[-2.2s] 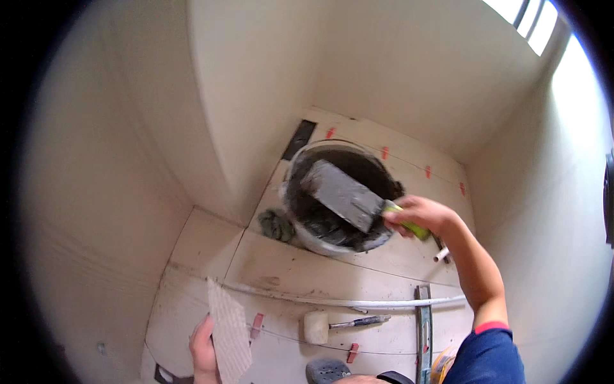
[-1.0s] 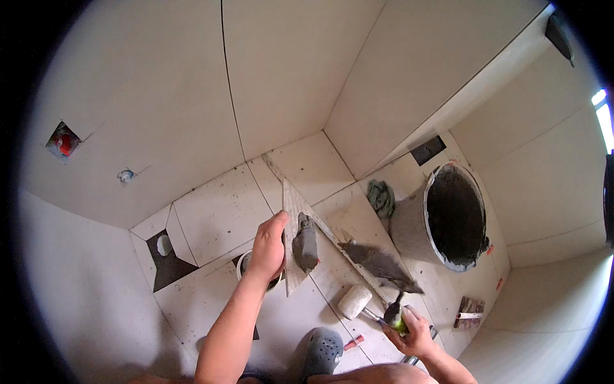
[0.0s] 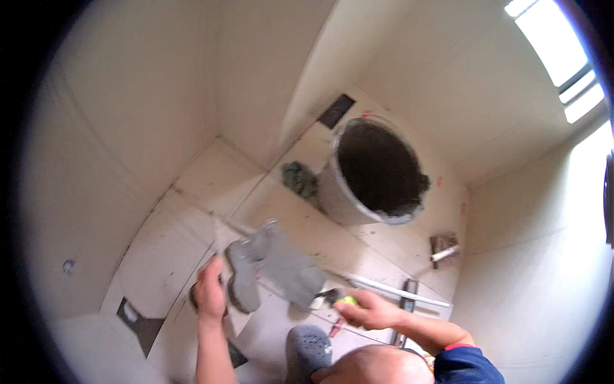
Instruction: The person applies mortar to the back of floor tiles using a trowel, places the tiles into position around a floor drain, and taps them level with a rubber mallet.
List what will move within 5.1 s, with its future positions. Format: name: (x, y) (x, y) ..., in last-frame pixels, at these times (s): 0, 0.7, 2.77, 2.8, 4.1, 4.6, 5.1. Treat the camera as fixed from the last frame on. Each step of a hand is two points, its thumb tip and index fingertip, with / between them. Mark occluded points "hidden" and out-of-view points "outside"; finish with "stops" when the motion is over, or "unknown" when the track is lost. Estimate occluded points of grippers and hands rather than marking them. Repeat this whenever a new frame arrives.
trowel with green handle: (296, 275) (319, 248) (308, 270) (304, 276) (291, 282) (299, 289) (324, 249)
trapezoid cut tile: (238, 275) (256, 279) (234, 262) (235, 261) (205, 257) (190, 257) (199, 268)
left hand: (218, 259)/(232, 254) (238, 266)/(253, 259) (216, 256)/(241, 242) (215, 257)/(236, 239) (202, 270)/(200, 229) (166, 264)/(178, 229) (166, 260)/(197, 236)
right hand: (341, 305)/(346, 314) (365, 289)/(372, 298) (368, 287)/(362, 301) (364, 291)/(359, 307) (348, 309)/(347, 326) (351, 319)/(343, 329) (372, 289)/(369, 294)

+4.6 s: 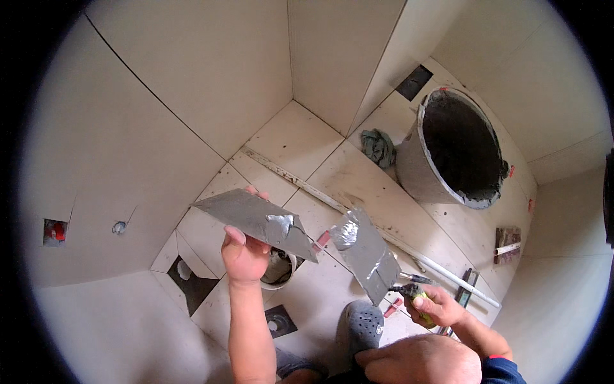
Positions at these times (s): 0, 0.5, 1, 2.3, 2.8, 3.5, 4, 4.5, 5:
trowel with green handle: (370, 263) (402, 223) (505, 200) (493, 222) (493, 222) (493, 222) (493, 222) hidden hidden
trapezoid cut tile: (257, 221) (266, 233) (191, 263) (203, 289) stops
white rubber mallet: (401, 274) (401, 274) (401, 274) (401, 274) (403, 259) (382, 256) (200, 260) (201, 268) (198, 262)
left hand: (230, 228)/(246, 191) (231, 223)/(267, 199) (203, 267)/(197, 247) (215, 294)/(199, 276) (217, 292)/(201, 275) (223, 284)/(200, 279) (212, 290)/(194, 284) stops
right hand: (415, 302)/(404, 311) (441, 273)/(436, 278) (522, 218)/(520, 202) (425, 297)/(425, 289) (427, 277)/(426, 264) (381, 287)/(375, 277) (188, 289)/(186, 291) stops

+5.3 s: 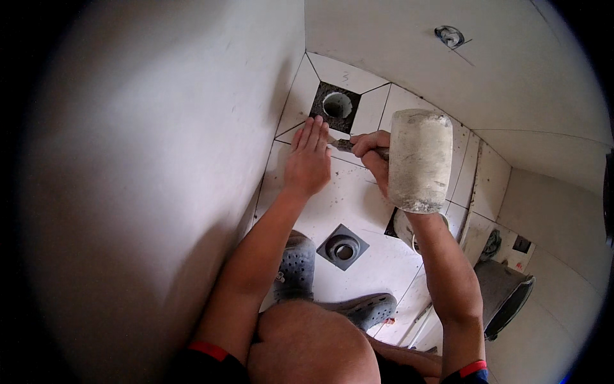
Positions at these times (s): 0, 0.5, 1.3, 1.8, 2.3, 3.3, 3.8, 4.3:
white rubber mallet: (414, 160) (412, 151) (389, 122) (398, 115) (384, 130) (394, 118) (394, 131) (400, 133)
left hand: (327, 150)/(323, 124) (323, 171)/(308, 143) (324, 171)/(309, 143) (325, 169)/(310, 143) (325, 172)/(314, 148) (321, 169)/(305, 145) stops
right hand: (367, 154)/(362, 153) (358, 143)/(354, 143) (346, 123)/(345, 122) (344, 127)/(344, 126) (340, 130)/(341, 129) (338, 129)/(339, 127) (342, 137)/(340, 138) (352, 137)/(348, 137)

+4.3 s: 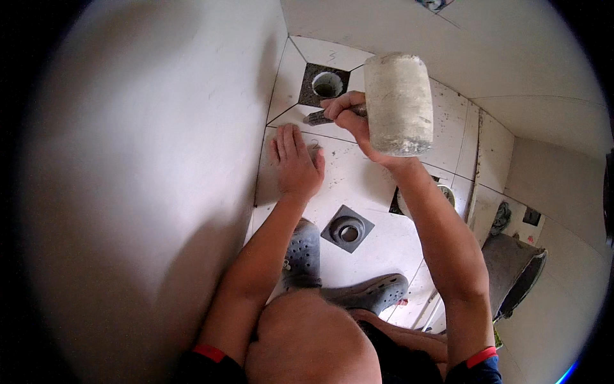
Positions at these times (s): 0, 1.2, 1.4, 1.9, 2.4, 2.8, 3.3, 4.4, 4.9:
trowel with green handle: hidden (496, 325) (496, 325) (496, 325) (496, 325) (496, 325) (496, 325) (499, 275) (499, 274)
trapezoid cut tile: (287, 80) (287, 80) (287, 80) (281, 73) (279, 67) (281, 66) (471, 189) (498, 201) (477, 181)
white rubber mallet: (392, 107) (479, 286) (440, 291) (418, 299) (415, 300) (412, 297) (418, 303) stops
left hand: (320, 151)/(294, 127) (366, 159)/(371, 140) (314, 95)/(306, 82) (295, 82)/(284, 69) (286, 80)/(279, 58) (288, 85)/(278, 52) (464, 208)/(466, 176) (504, 196)/(499, 192) (479, 174)/(475, 170)
right hand: (340, 114)/(336, 115) (445, 299)/(445, 297) (419, 310)/(419, 311) (400, 317)/(405, 319) (398, 312)/(403, 308) (394, 308)/(401, 303) (492, 340)/(511, 336) (497, 279)/(493, 277) (493, 278)/(493, 278)

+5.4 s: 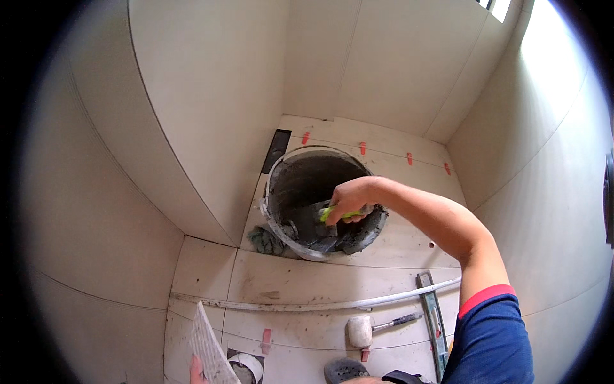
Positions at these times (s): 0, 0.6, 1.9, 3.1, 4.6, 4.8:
trowel with green handle: (313, 223) (343, 206) (308, 329) (266, 332) (272, 314) (263, 343)
trapezoid cut tile: (210, 350) (235, 351) (228, 354) (233, 352) (223, 358) (221, 354)
left hand: (200, 360)/(205, 350) (205, 346)/(223, 336) (207, 342)/(219, 332) (219, 347)/(232, 338) (202, 355)/(230, 334) (213, 360)/(223, 334)
right hand: (332, 224)/(345, 224) (399, 218)/(390, 229) (346, 337)/(338, 327) (314, 346)/(332, 352) (324, 319)/(345, 331) (316, 340)/(340, 353)

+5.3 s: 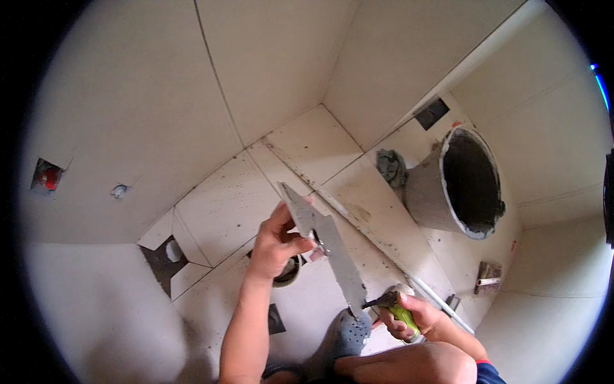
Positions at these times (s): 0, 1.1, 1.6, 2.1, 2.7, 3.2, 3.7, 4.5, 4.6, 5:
trowel with green handle: (345, 274) (372, 260) (388, 252) (377, 244) (382, 246) (508, 230) (485, 229) (490, 245) stops
trapezoid cut tile: (301, 213) (274, 219) (276, 232) (312, 273) (320, 272) (274, 232) (165, 278) (153, 268) stops
left hand: (314, 244)/(308, 203) (255, 244)/(258, 195) (247, 216)/(284, 207) (331, 254)/(339, 243) (333, 244)/(343, 248) (280, 205)/(295, 218) (172, 258)/(172, 251) (162, 263)/(144, 255) stops
right hand: (403, 292)/(396, 324) (412, 295)/(404, 319) (425, 290)/(420, 305) (425, 290)/(434, 289) (430, 283)/(435, 294) (511, 249)/(514, 239) (488, 245)/(489, 237) (407, 323)/(408, 317) stops

